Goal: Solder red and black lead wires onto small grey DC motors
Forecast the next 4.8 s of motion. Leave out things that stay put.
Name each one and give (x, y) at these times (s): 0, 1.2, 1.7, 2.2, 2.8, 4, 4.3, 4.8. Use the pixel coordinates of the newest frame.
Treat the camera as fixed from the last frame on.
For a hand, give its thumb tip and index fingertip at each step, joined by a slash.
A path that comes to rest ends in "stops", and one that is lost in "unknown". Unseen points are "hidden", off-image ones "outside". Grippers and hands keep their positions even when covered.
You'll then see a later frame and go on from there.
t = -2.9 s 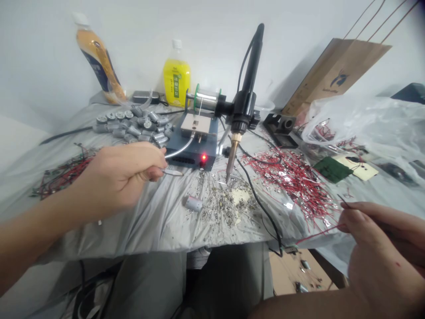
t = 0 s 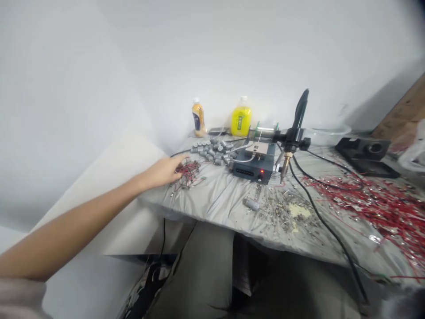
small grey DC motor: (251, 204) (266, 193) (267, 192) (269, 192) (272, 191) (269, 185) stops
black and red lead with small connector: hidden (362, 226) (333, 220) (311, 206) (309, 204) (305, 201) stops
left hand: (188, 174)/(189, 163) (268, 199)/(267, 192) unknown

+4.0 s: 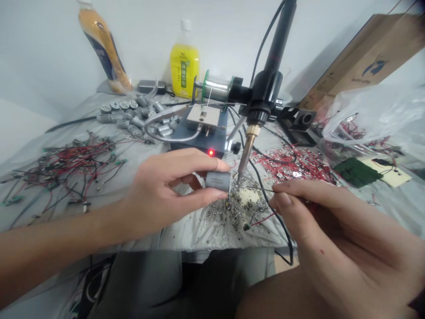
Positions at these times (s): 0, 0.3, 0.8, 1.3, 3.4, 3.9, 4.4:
black and red lead with small connector: (267, 202) (266, 199) (266, 196) (267, 196) (257, 193) stops
left hand: (221, 189)/(231, 174) (224, 185)/(225, 171) (227, 186)/(230, 171) (227, 180)/(224, 169) (229, 185)/(226, 172) stops
right hand: (276, 197)/(274, 195) (276, 195)/(273, 192) (279, 194)/(276, 189) (285, 193)/(281, 194) (269, 198)/(264, 198) (270, 196)/(263, 199) (269, 196)/(260, 197)

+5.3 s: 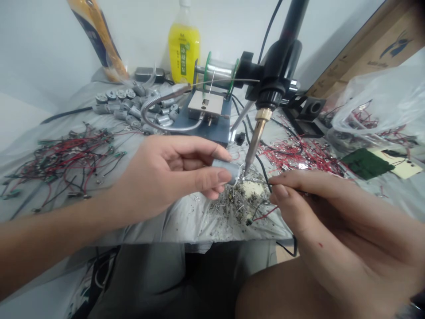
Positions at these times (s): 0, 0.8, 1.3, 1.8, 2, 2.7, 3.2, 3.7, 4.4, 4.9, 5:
small grey DC motor: (226, 170) (226, 173) (228, 180) (227, 175) (228, 177) (222, 177) (213, 180) (212, 166) (221, 171) (219, 172) (217, 171)
black and red lead with small connector: (263, 185) (263, 184) (262, 186) (259, 184) (260, 184) (264, 188) (249, 203) (245, 204) (257, 216) (254, 217) (245, 204)
left hand: (233, 177)/(232, 163) (231, 180)/(230, 165) (232, 173)/(228, 172) (232, 168)/(226, 167) (232, 171)/(227, 169) (226, 175)/(221, 168) (222, 183)/(215, 172) (224, 176)/(215, 159) (231, 181)/(223, 163) (229, 178)/(220, 162) (227, 179)/(219, 163)
right hand: (276, 190)/(271, 193) (276, 187)/(271, 193) (275, 188)/(270, 194) (273, 187)/(269, 194) (276, 186)/(274, 195) (285, 187)/(287, 170) (296, 189)/(289, 189) (295, 191)/(291, 196) (293, 194)/(292, 197) (306, 193)/(298, 191) (311, 192)/(302, 192)

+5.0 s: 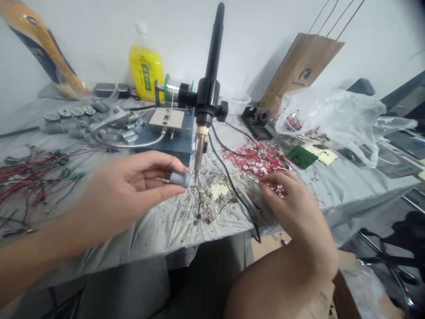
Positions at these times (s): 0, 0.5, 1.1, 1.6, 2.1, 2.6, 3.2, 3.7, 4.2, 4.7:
small grey DC motor: (180, 179) (167, 163) (183, 192) stops
solder feed tube with metal nozzle: (103, 124) (103, 124) (103, 124) (103, 124) (127, 135) (144, 174) (153, 176) (155, 176) (156, 177) (158, 177)
black and red lead with small connector: (199, 204) (188, 186) (195, 217) (189, 219) stops
red lead wire with metal tab: hidden hidden hidden (250, 169) (292, 166) (288, 165) (279, 165) (278, 164) (277, 163) (274, 162)
left hand: (187, 185)/(181, 171) (173, 171)/(168, 153) (181, 196)/(185, 189) (168, 189)/(183, 187) (108, 136)/(136, 129) (115, 166)/(136, 182) (123, 166)/(144, 182) (122, 173)/(145, 188) (128, 170)/(146, 187) (131, 170)/(152, 186)
right hand: (263, 185)/(258, 186) (252, 187)/(248, 192) (244, 176)/(237, 177) (255, 170)/(251, 169) (284, 165)/(282, 165) (284, 165)/(283, 163) (276, 164)/(280, 160) (276, 165)/(280, 162) (274, 163)/(278, 160) (272, 163)/(275, 160)

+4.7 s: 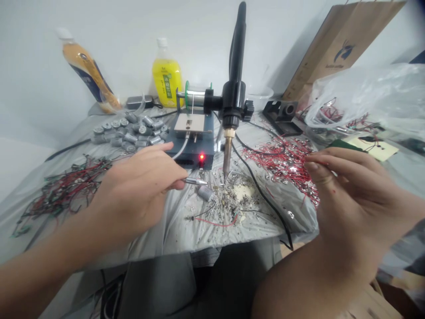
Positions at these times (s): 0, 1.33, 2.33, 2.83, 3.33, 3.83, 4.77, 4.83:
small grey DC motor: (205, 192) (205, 192) (207, 192) (208, 192) (209, 186) (212, 185) (214, 181) (214, 181)
solder feed tube with metal nozzle: (187, 180) (163, 151) (149, 167) stops
black and red lead with small connector: (212, 221) (212, 221) (212, 221) (222, 220) (218, 210) (219, 207) stops
red lead wire with metal tab: (308, 161) (342, 170) (332, 175) (282, 173) (252, 168) (242, 171) hidden hidden
left hand: (163, 174)/(181, 188) (145, 148)/(163, 160) unknown
right hand: (306, 163)/(310, 160) (336, 177)/(344, 174) (334, 181)/(329, 180) (285, 182)/(282, 183) (259, 182)/(251, 169) (252, 182)/(241, 171) unknown

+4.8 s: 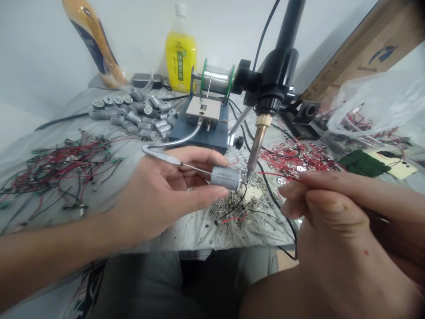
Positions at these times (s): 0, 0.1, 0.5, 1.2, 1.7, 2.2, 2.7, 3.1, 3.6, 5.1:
left hand: (235, 194)/(228, 167) (235, 192)/(229, 166) (232, 194)/(229, 166) (237, 194)/(230, 167) (237, 193)/(232, 167) (232, 193)/(229, 169) (232, 196)/(228, 172) (233, 193)/(228, 171) (234, 194)/(229, 172) (233, 202)/(229, 171)

